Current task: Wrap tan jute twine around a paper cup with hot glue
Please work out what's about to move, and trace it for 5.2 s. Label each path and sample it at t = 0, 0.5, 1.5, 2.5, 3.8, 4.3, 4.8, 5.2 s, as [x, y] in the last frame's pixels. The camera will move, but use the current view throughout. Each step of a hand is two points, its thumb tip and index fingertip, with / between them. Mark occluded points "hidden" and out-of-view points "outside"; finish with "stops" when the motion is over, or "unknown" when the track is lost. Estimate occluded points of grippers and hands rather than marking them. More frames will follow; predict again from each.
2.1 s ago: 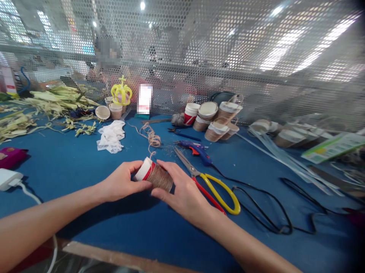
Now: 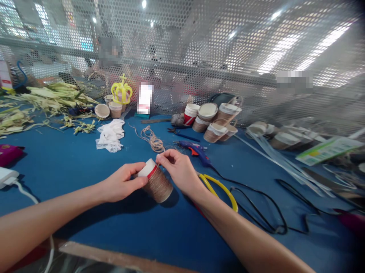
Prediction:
twine-wrapped red and white paper cup: [155, 181] [155, 187] [157, 191] [155, 183] [149, 172] stops
blue hot glue gun: [196, 149] [196, 149] hidden [200, 136] [189, 181] [189, 181] [191, 179] [194, 175]
loose tan jute twine: [155, 142] [149, 136] [147, 120] [138, 132] stops
left hand: [150, 180]/[153, 181] [152, 185]/[155, 186] [154, 189]/[157, 193] [151, 191]/[156, 186] [151, 179]/[155, 172] [151, 180]/[156, 170] [149, 182]/[154, 166] [148, 182]/[154, 166]
right hand: [156, 155]/[157, 161] [147, 144]/[146, 149] [137, 111]/[138, 113] [197, 149]/[197, 145] [180, 187]/[179, 189] [180, 186]/[179, 188] [182, 183]/[184, 191] [185, 180]/[184, 190]

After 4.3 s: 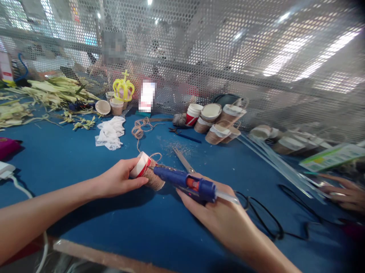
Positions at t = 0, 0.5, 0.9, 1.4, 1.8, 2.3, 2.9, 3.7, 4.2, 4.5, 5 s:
blue hot glue gun: [190, 184] [193, 182] [196, 178] [193, 183] [192, 185] [190, 189] [196, 175] [194, 180] [200, 171] [211, 141] [195, 147]
left hand: [150, 180]/[155, 170] [148, 182]/[154, 166] [147, 182]/[153, 166] [146, 183]/[153, 166] [146, 182]/[154, 164] [146, 183]/[154, 166] [146, 183]/[151, 166] [146, 183]/[153, 165] [146, 183]/[152, 166] [145, 179]/[149, 164] [144, 178]/[149, 162]
right hand: [180, 187]/[178, 190] [182, 185]/[184, 193] [185, 182]/[184, 193] [184, 185]/[185, 196] [184, 186]/[184, 195] [181, 191]/[182, 198] [187, 179]/[183, 186] [188, 182]/[181, 191] [187, 180]/[197, 195] [202, 147]/[205, 156] [194, 147]/[194, 150]

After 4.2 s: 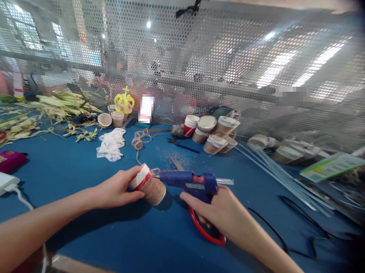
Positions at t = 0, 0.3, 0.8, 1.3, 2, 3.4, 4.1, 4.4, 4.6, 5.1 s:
twine-wrapped red and white paper cup: [149, 186] [149, 184] [147, 182] [148, 182] [150, 188] [151, 191] [151, 189] [152, 188] [149, 177] [151, 176]
blue hot glue gun: [194, 183] [205, 153] [192, 157] [192, 161] stops
left hand: [144, 195]/[150, 178] [143, 191]/[148, 176] [142, 190]/[147, 174] [143, 190]/[146, 177] [143, 194]/[148, 178] [145, 195]/[151, 179] [144, 194]/[152, 179] [143, 194]/[151, 178] [143, 185]/[147, 172] [142, 182]/[145, 179]
right hand: [183, 192]/[193, 207] [197, 158]/[201, 167] [191, 157]/[192, 160] [154, 158]/[151, 174] [161, 162]/[163, 167] [160, 168]/[161, 172] [160, 168]/[161, 173] [155, 168]/[156, 174] [156, 166]/[152, 170] [149, 186]/[156, 163]

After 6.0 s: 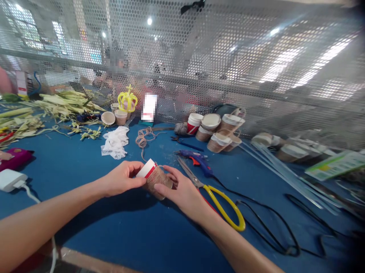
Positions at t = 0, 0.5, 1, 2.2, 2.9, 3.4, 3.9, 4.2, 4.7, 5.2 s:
twine-wrapped red and white paper cup: [156, 179] [154, 180] [152, 183] [154, 189] [150, 183] [148, 184] stops
blue hot glue gun: [198, 159] [198, 159] [198, 159] hidden [203, 145] [196, 181] [192, 198] [188, 202] [186, 208] [189, 204]
left hand: [148, 181]/[150, 179] [152, 184]/[153, 176] [152, 176]/[151, 179] [154, 172]/[148, 190] [149, 165]/[150, 184] [149, 164]/[150, 181] [150, 165]/[153, 184] [149, 162]/[158, 183] stops
right hand: [155, 185]/[161, 167] [152, 194]/[159, 163] [150, 199]/[153, 166] [179, 150]/[177, 155] [203, 159]/[204, 154] [182, 192]/[183, 194] [180, 198]/[180, 208] [176, 205]/[180, 211] [176, 209]/[183, 218] [178, 205]/[184, 215]

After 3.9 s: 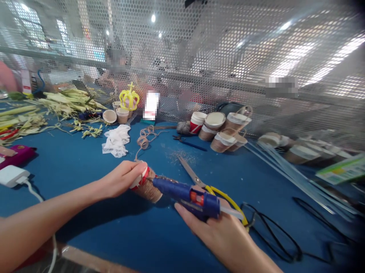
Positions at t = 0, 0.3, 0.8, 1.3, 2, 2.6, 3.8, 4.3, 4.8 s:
blue hot glue gun: [193, 199] [189, 203] [185, 209] [189, 205] [187, 206] [194, 198] [193, 198] [185, 209] [193, 198]
right hand: [180, 199]/[180, 209] [176, 205]/[180, 211] [176, 209]/[182, 220] [178, 206]/[184, 216] [176, 209]/[185, 219] [181, 197]/[181, 210] [182, 199]/[179, 207] [175, 210]/[184, 223] [183, 198]/[182, 207]

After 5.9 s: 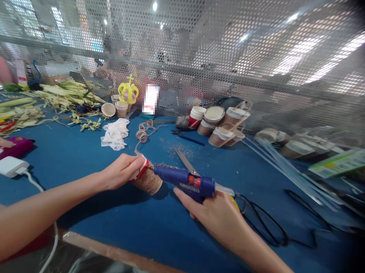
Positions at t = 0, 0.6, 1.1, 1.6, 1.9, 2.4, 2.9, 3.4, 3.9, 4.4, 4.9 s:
twine-wrapped red and white paper cup: [147, 177] [146, 173] [148, 176] [148, 177] [148, 177] [148, 178] [150, 181] [148, 184] [150, 187] stops
blue hot glue gun: [190, 182] [180, 196] [190, 181] [190, 165] [205, 143] [204, 148] [204, 157] stops
loose tan jute twine: [143, 133] [143, 133] [143, 133] [143, 133] [143, 133] [143, 133] [143, 135] [150, 143] stops
left hand: [146, 158]/[145, 176] [148, 156]/[156, 177] [146, 158]/[144, 175] [147, 158]/[143, 176] [146, 158]/[142, 176] [147, 162]/[139, 180] [149, 170]/[134, 184] [149, 158]/[147, 176] [152, 162]/[146, 180] [149, 165]/[144, 184] [149, 164]/[144, 184]
right hand: [180, 185]/[176, 192] [172, 199]/[179, 210] [182, 183]/[176, 189] [176, 174]/[181, 185] [198, 147]/[197, 154] [182, 146]/[180, 150] [141, 151]/[139, 155] [160, 148]/[160, 154] [158, 150]/[157, 157] [154, 154]/[154, 162] [149, 159]/[151, 168]

